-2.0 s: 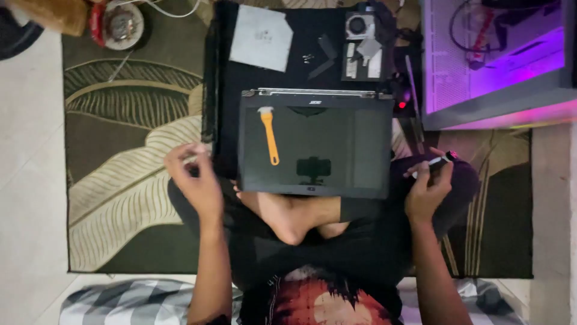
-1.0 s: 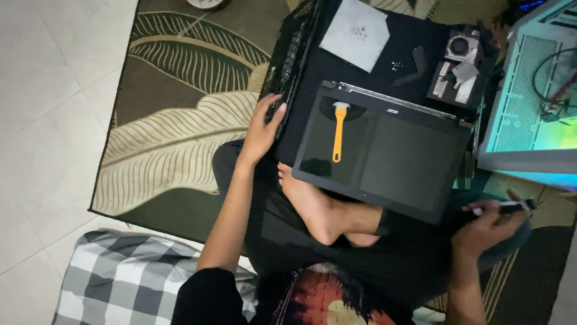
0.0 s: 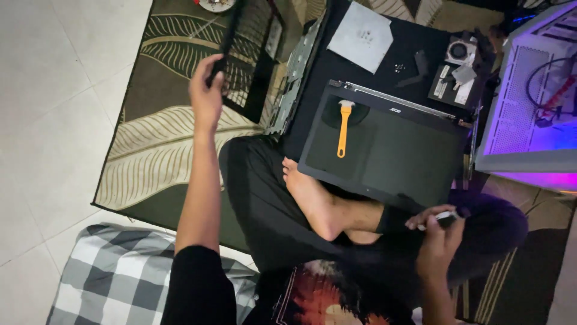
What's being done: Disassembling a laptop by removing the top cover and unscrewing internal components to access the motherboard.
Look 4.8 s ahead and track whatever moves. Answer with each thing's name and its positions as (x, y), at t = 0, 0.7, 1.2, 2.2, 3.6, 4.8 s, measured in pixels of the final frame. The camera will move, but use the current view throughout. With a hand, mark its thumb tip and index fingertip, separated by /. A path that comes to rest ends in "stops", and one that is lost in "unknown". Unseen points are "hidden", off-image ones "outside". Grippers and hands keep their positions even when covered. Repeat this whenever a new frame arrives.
black laptop top cover with keyboard grid: (251, 50) (376, 114) (434, 156) (304, 207) (379, 160) (378, 158)
small orange brush: (343, 128) (343, 128) (343, 128) (367, 136) (357, 56) (367, 48)
black and white screwdriver: (442, 218) (415, 247) (542, 249) (378, 133) (374, 24) (344, 52)
left hand: (221, 79)/(220, 57) (356, 219)/(342, 197) (319, 192)/(288, 146) (233, 220)/(239, 209) (321, 200)/(322, 192) (358, 198)/(363, 211)
right hand: (433, 219)/(433, 211) (400, 215)/(410, 229) (508, 244)/(537, 243) (373, 153)/(383, 137) (367, 38)/(377, 28) (486, 135)/(499, 125)

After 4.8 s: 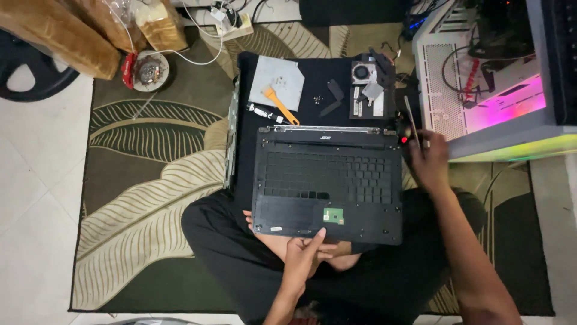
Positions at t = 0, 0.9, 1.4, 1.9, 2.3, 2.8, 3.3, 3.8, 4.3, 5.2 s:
black laptop top cover with keyboard grid: (327, 190) (329, 189) (329, 189) (328, 189) (326, 191) (325, 188) (326, 188) (327, 189) (325, 190) (304, 193)
silver perforated metal plate: (232, 134) (232, 134) (232, 134) (232, 134) (232, 134) (232, 134) (232, 134) (232, 134) (232, 134) (222, 142)
left hand: (321, 233)/(330, 245) (320, 229)/(330, 246) (328, 229)/(338, 239) (331, 226)/(342, 238) (329, 226)/(340, 237) (348, 228)/(357, 235) (346, 228)/(351, 238) (328, 224)/(342, 242) (327, 223)/(323, 252) (217, 166)/(219, 157)
right hand: (414, 144)/(421, 133) (399, 142)/(409, 122) (421, 157)/(425, 147) (390, 218)/(400, 202) (384, 218)/(396, 203) (382, 218)/(394, 202) (384, 217)/(395, 201) (384, 217)/(395, 202) (383, 218)/(394, 202) (340, 214)/(343, 191)

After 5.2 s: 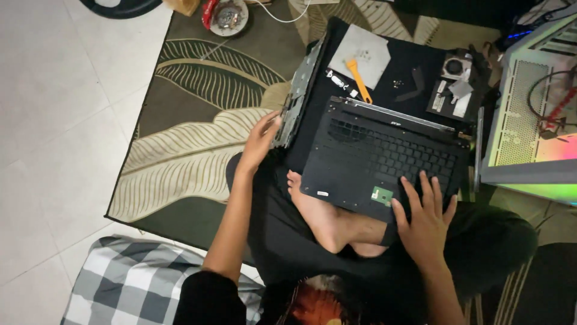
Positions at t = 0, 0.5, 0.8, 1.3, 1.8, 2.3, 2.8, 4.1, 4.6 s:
silver perforated metal plate: (298, 95) (303, 86) (299, 85) (273, 79) (185, 56) (268, 54) (549, 196) (383, 170) (382, 167)
left hand: (281, 119)/(280, 111) (300, 101)/(298, 96) (299, 100)/(297, 93) (254, 95)/(251, 81) (170, 101)/(156, 84) (244, 137)/(230, 113) (441, 217)/(461, 194) (301, 182)/(303, 180) (303, 179)/(298, 180)
right hand: (393, 200)/(404, 178) (393, 202)/(405, 178) (392, 202)/(404, 175) (387, 201)/(401, 176) (388, 203)/(402, 179) (419, 217)/(420, 202) (471, 256)/(460, 235) (440, 195)/(446, 175) (438, 191)/(452, 179)

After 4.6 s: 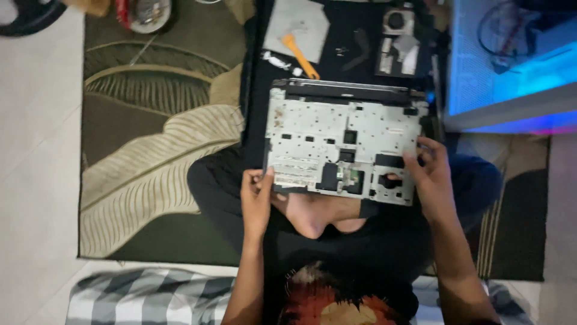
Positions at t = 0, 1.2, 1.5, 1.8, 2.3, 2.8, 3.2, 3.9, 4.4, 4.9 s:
silver perforated metal plate: (343, 147) (342, 149) (340, 146) (342, 144) (344, 140) (345, 143) (343, 141) (343, 138) (341, 138) (334, 139)
left hand: (268, 172)/(265, 173) (273, 172)/(264, 174) (268, 171)/(272, 175) (262, 183)/(259, 178) (271, 92)/(271, 70) (274, 95)/(269, 79) (273, 92)/(267, 80) (283, 89)/(280, 63) (389, 98)/(383, 79) (395, 92)/(388, 84)
right hand: (407, 156)/(420, 139) (409, 157)/(423, 150) (399, 131)/(415, 107) (404, 125)/(417, 102) (398, 124)/(416, 101) (399, 125)/(416, 101) (399, 126)/(417, 102) (403, 121)/(419, 96) (401, 119)/(422, 97) (398, 121)/(418, 98)

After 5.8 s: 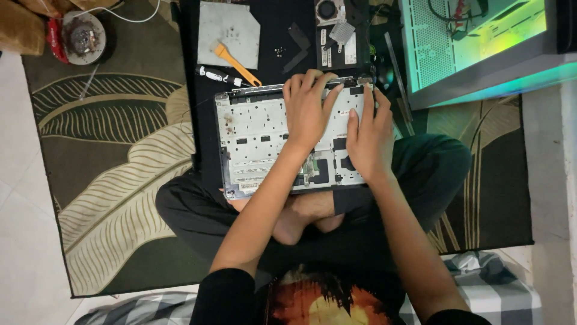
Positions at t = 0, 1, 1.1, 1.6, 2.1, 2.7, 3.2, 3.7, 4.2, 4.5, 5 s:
silver perforated metal plate: (293, 141) (302, 139) (304, 139) (306, 137) (305, 137) (297, 143) (295, 146) stops
black and white screwdriver: (218, 76) (218, 76) (218, 76) (218, 76) (218, 76) (218, 80) (220, 83) (236, 136) (337, 201) (422, 197) (406, 192)
left hand: (341, 86)/(336, 79) (236, 118)/(204, 80) (233, 119)/(215, 91) (235, 117)/(222, 93) (235, 117)/(222, 92) (207, 85)/(206, 71) (213, 89)/(210, 79) (226, 148)/(236, 144) (327, 224)/(326, 199) (275, 126)/(279, 119) (254, 75)/(255, 68)
right hand: (353, 111)/(366, 86) (353, 114)/(364, 87) (353, 115)/(364, 88) (354, 113)/(364, 88) (351, 114)/(362, 89) (351, 121)/(362, 94) (349, 119)/(359, 95) (362, 116)/(368, 98) (337, 196)/(329, 181) (412, 180)/(421, 170) (399, 178)/(405, 166)

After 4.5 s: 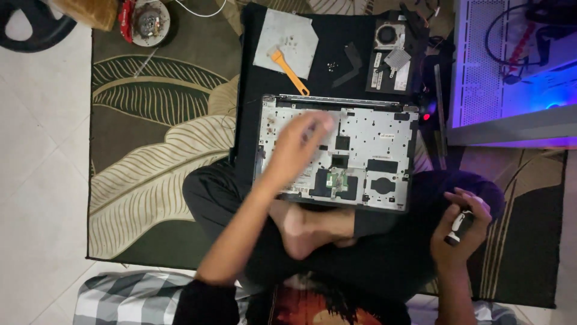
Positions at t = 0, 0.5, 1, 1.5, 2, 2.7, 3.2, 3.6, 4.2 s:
black and white screwdriver: (461, 225) (442, 217) (442, 215) (442, 215) (442, 214) (445, 212) (444, 213) (443, 211) (445, 207)
left hand: (329, 128)/(333, 122) (310, 73)/(314, 68) (312, 69)/(314, 68) (324, 66)/(323, 64) (322, 68)/(319, 65) (337, 104)/(337, 101) (336, 106)/(335, 102) (337, 104)/(334, 100) (330, 93)/(328, 83)
right hand: (453, 205)/(465, 197) (436, 201)/(446, 190) (436, 199)/(444, 189) (436, 197)/(444, 188) (436, 196)/(445, 188) (441, 194)/(446, 183) (438, 193)/(444, 185) (437, 190)/(444, 182) (440, 189)/(447, 179)

